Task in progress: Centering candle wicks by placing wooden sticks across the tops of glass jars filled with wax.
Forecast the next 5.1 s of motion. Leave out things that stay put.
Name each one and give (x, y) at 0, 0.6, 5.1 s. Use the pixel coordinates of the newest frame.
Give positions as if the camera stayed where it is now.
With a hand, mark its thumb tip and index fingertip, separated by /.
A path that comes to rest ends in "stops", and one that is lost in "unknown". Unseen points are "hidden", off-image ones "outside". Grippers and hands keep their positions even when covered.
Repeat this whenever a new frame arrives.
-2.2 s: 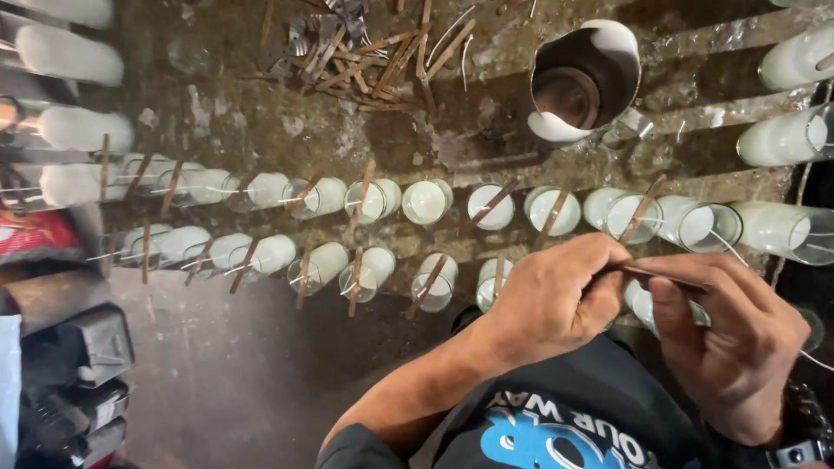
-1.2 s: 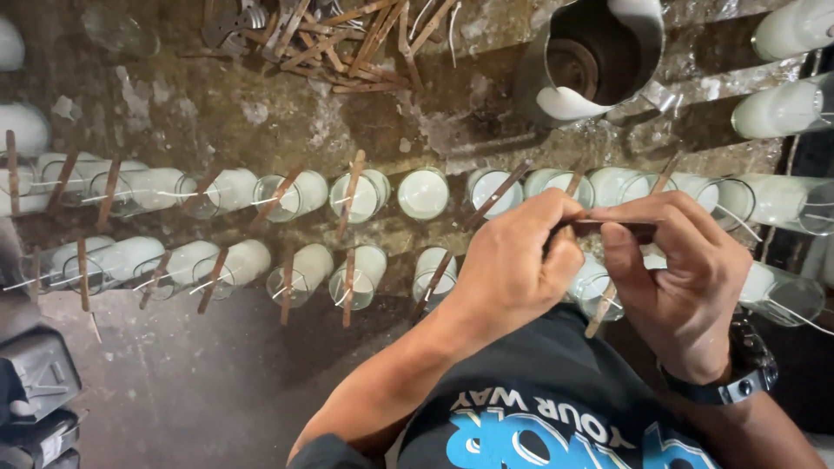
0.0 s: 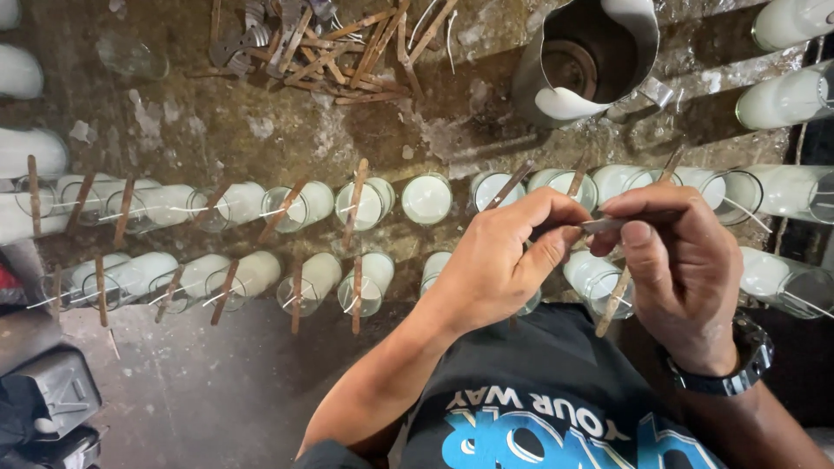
left hand: (574, 233)/(587, 226) (581, 232)/(593, 221) outside

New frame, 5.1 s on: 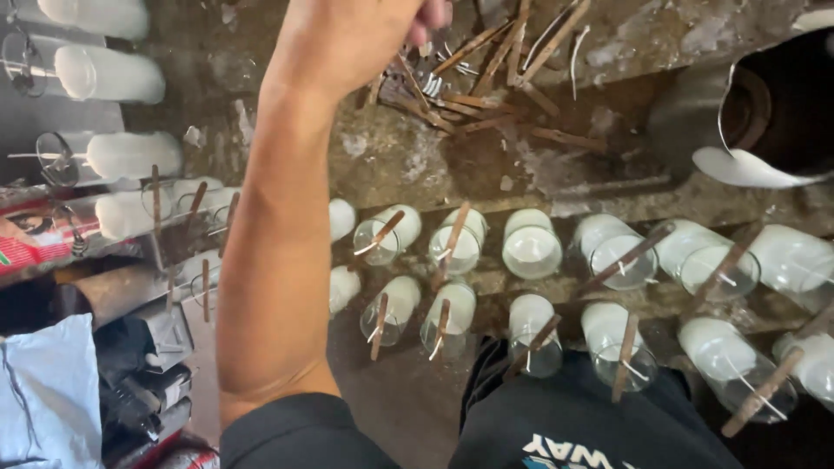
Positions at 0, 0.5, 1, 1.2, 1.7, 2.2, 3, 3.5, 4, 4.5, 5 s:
tan wooden stick: (556, 39) (556, 39) (556, 39) (564, 44) (581, 55) outside outside outside outside outside outside
left hand: outside/(451, 40) (621, 80)/(671, 57) outside (728, 176)/(705, 158) (537, 134)/(541, 123) outside outside outside outside outside outside

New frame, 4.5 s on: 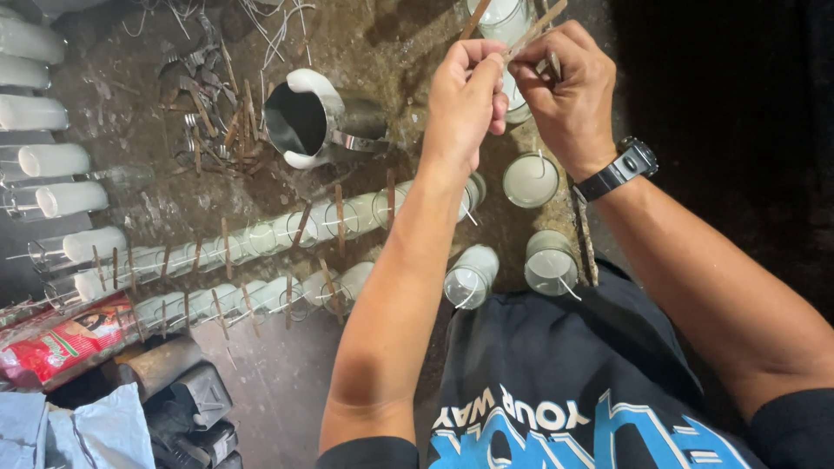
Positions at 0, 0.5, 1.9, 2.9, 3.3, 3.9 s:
tan wooden stick: (530, 35) (516, 45) (518, 69) (523, 59) stops
pale wooden stick: hidden hidden hidden (576, 105) (531, 123) (551, 140)
left hand: (496, 60)/(503, 53) (494, 59)/(497, 60) (500, 81)/(471, 84) (550, 132)/(545, 142) (496, 156)/(499, 170) (528, 171)/(529, 184)
right hand: (522, 65)/(522, 71) (523, 63)/(531, 61) (523, 53)/(530, 54) (648, 38)/(574, 31) (568, 154)/(562, 142) (551, 153)/(555, 154)

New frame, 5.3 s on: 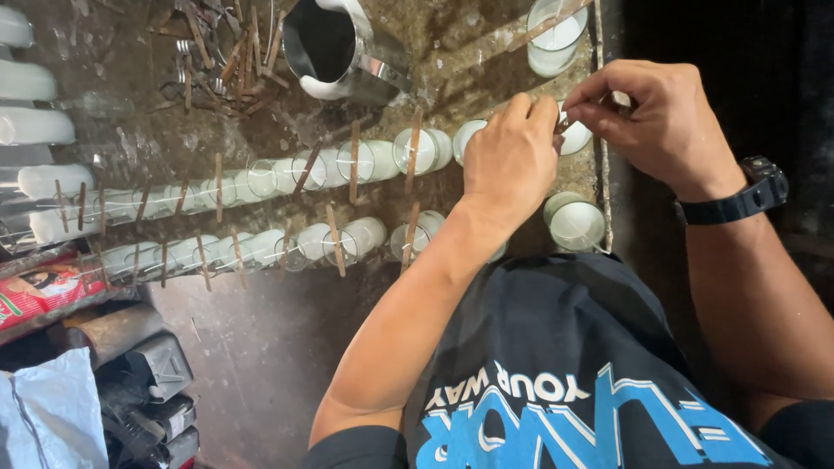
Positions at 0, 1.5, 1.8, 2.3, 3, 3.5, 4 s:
dark brown wooden stick: hidden (499, 94) (469, 138) (464, 150) (467, 134) (468, 130) (472, 137)
left hand: (545, 137)/(543, 122) (476, 132)/(476, 119) (456, 184)/(446, 178) (461, 197)/(446, 196) (467, 181)/(453, 180) (467, 177)/(455, 173) (472, 176)/(460, 175)
right hand: (573, 109)/(574, 108) (580, 107)/(580, 62) (523, 155)/(509, 144) (489, 149)/(492, 149) (469, 132)/(489, 144) (467, 133)/(482, 144) (474, 137)/(485, 138)

